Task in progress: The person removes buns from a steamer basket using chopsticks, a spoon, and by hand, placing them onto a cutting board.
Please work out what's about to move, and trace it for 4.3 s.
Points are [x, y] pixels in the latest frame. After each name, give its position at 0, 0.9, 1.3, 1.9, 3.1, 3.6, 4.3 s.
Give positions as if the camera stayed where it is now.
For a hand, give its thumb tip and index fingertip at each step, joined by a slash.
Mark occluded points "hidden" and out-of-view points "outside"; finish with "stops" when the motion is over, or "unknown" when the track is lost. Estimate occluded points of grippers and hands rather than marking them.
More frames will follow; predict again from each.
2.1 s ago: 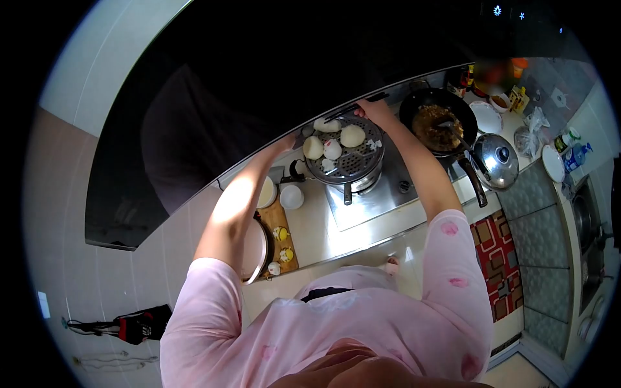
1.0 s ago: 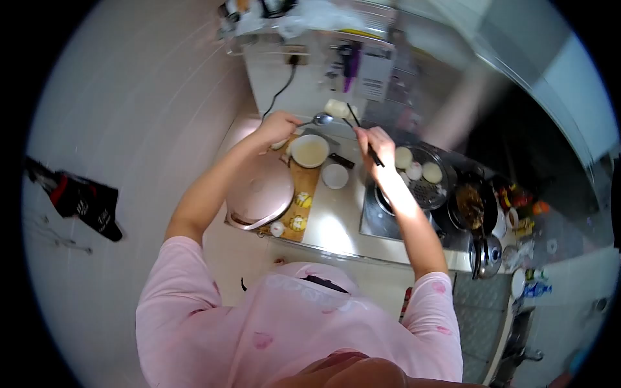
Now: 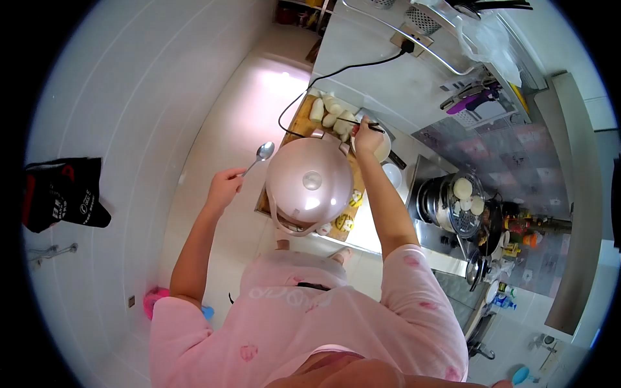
metal spoon: [260, 156] [456, 200] [470, 212] [466, 223] [473, 223] [468, 221] [472, 213]
pair of black chopsticks: [362, 125] [496, 245] [498, 236] [497, 241] [489, 247] [489, 245] [498, 252]
left hand: [241, 179]/[246, 172] [444, 202]/[443, 198] [460, 218]/[457, 211] [459, 220]/[458, 227] [468, 222]/[470, 226] [464, 218]/[466, 222] [464, 215]/[466, 220]
right hand: [365, 116]/[357, 126] [501, 243]/[496, 238] [503, 235]/[498, 230] [500, 240]/[496, 234] [493, 245]/[488, 242] [492, 242]/[487, 241] [501, 250]/[500, 245]

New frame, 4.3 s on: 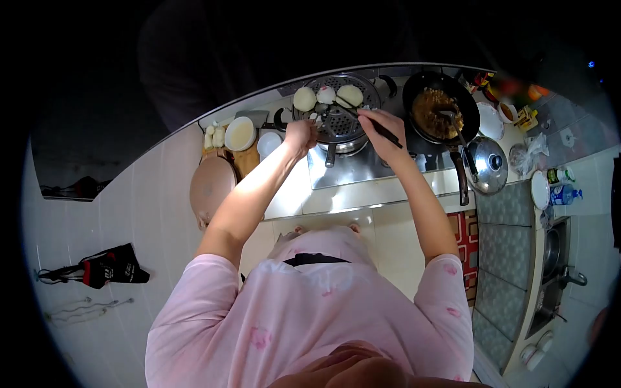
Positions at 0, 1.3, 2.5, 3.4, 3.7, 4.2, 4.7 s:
metal spoon: [319, 111] [203, 165] [208, 196] [282, 107] [281, 110] [277, 118] [283, 111]
pair of black chopsticks: [368, 121] [232, 181] [233, 177] [328, 104] [312, 113] [289, 130] [323, 110]
white bun with pink decoration: [326, 95] [225, 125] [250, 164] stops
round cream bun: [304, 99] [304, 99] [304, 99] [304, 99] [297, 100] [290, 107] [304, 101]
left hand: [311, 121]/[314, 124] [193, 192]/[202, 180] [199, 223]/[207, 212] [275, 123]/[276, 122] stops
right hand: [364, 113]/[361, 109] [229, 179]/[227, 170] [228, 170]/[230, 167] [326, 95]/[323, 101] [309, 105]/[306, 105] [288, 140]/[282, 129] [319, 105]/[317, 103]

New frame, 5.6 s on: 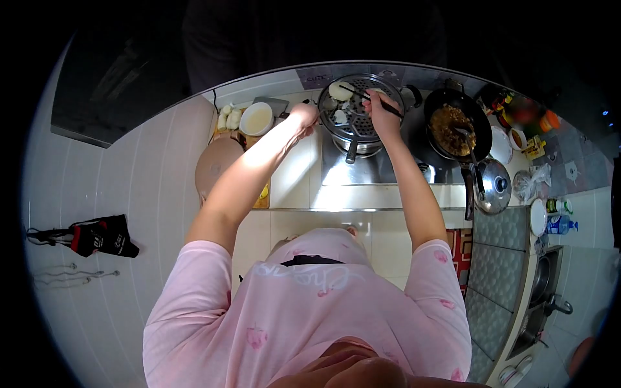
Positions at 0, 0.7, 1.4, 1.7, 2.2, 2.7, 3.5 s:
metal spoon: [325, 105] hidden hidden [327, 100] [336, 117] [338, 123] [337, 117]
pair of black chopsticks: [371, 100] [361, 113] [396, 95] [385, 115] [386, 119] [402, 122] [391, 117]
round cream bun: [341, 91] [345, 92] [348, 97] [349, 99] [356, 110] [361, 117] [348, 101]
left hand: [314, 115]/[315, 120] [321, 111]/[322, 118] [326, 101]/[325, 104] [310, 115]/[312, 110] [320, 124]/[322, 122] [325, 130]/[326, 126] [313, 118]/[317, 115]
right hand: [372, 92]/[366, 92] [350, 113]/[352, 105] [380, 79]/[374, 84] [411, 112]/[391, 111] [412, 121]/[398, 122] [420, 117]/[409, 121] [407, 116]/[395, 114]

